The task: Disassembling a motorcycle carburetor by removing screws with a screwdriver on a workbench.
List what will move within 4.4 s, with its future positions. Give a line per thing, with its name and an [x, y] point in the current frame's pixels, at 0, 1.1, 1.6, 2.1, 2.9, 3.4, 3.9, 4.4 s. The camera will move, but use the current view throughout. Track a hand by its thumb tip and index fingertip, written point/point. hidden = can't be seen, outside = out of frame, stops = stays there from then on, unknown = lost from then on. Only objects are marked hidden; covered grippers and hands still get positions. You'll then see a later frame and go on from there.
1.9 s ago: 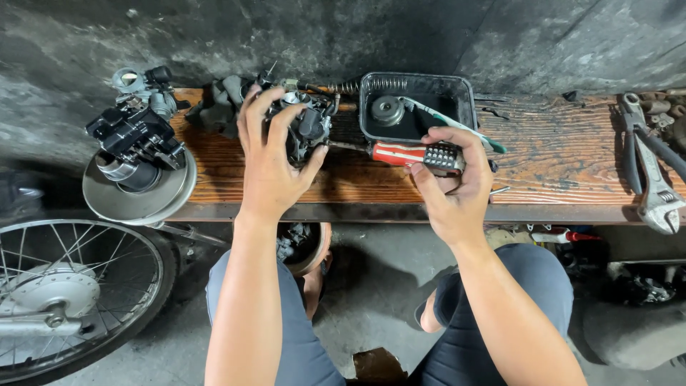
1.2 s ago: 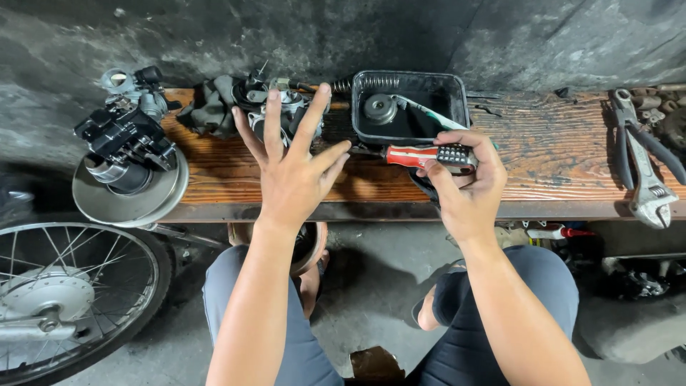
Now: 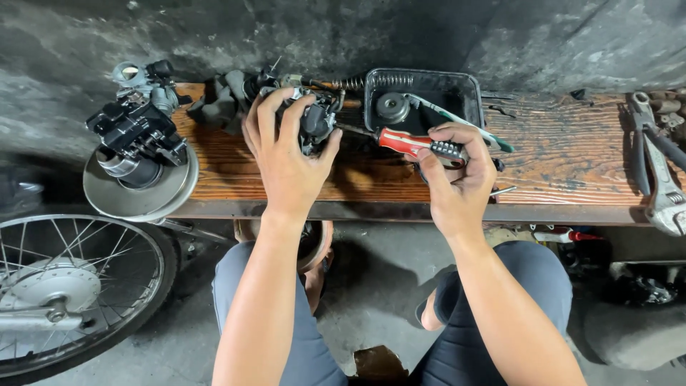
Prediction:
right hand: [424, 146]/[435, 138] [425, 149]/[433, 141] [425, 149]/[432, 140] [432, 142]/[420, 154] [443, 143]/[420, 136] [415, 163]/[438, 133] [427, 152]/[443, 127] [429, 148]/[439, 127]

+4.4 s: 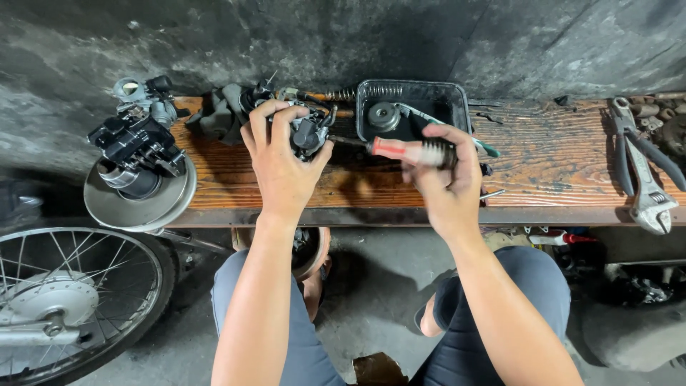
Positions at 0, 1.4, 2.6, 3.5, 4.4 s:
right hand: [418, 154]/[428, 134] [419, 158]/[432, 135] [438, 154]/[435, 135] [418, 163]/[435, 136] [412, 167]/[453, 131]

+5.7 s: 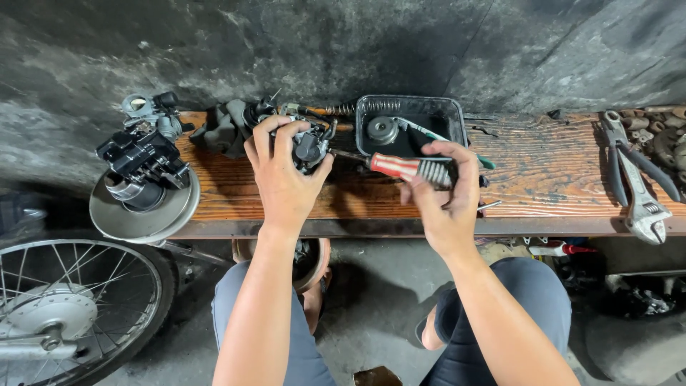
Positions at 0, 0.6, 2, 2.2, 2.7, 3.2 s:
screwdriver with red, white and black flag-pattern handle: [393, 166] [396, 167] [428, 170] [439, 165] [440, 165] [414, 190]
left hand: [328, 156]/[306, 129] [327, 157]/[301, 122] [357, 154]/[348, 161] [365, 160]/[357, 166] [359, 165]/[360, 155] [341, 181]/[333, 166]
right hand: [417, 174]/[438, 146] [413, 176]/[423, 166] [450, 169]/[456, 159] [460, 168]/[470, 158] [462, 167]/[471, 157] [431, 200]/[438, 189]

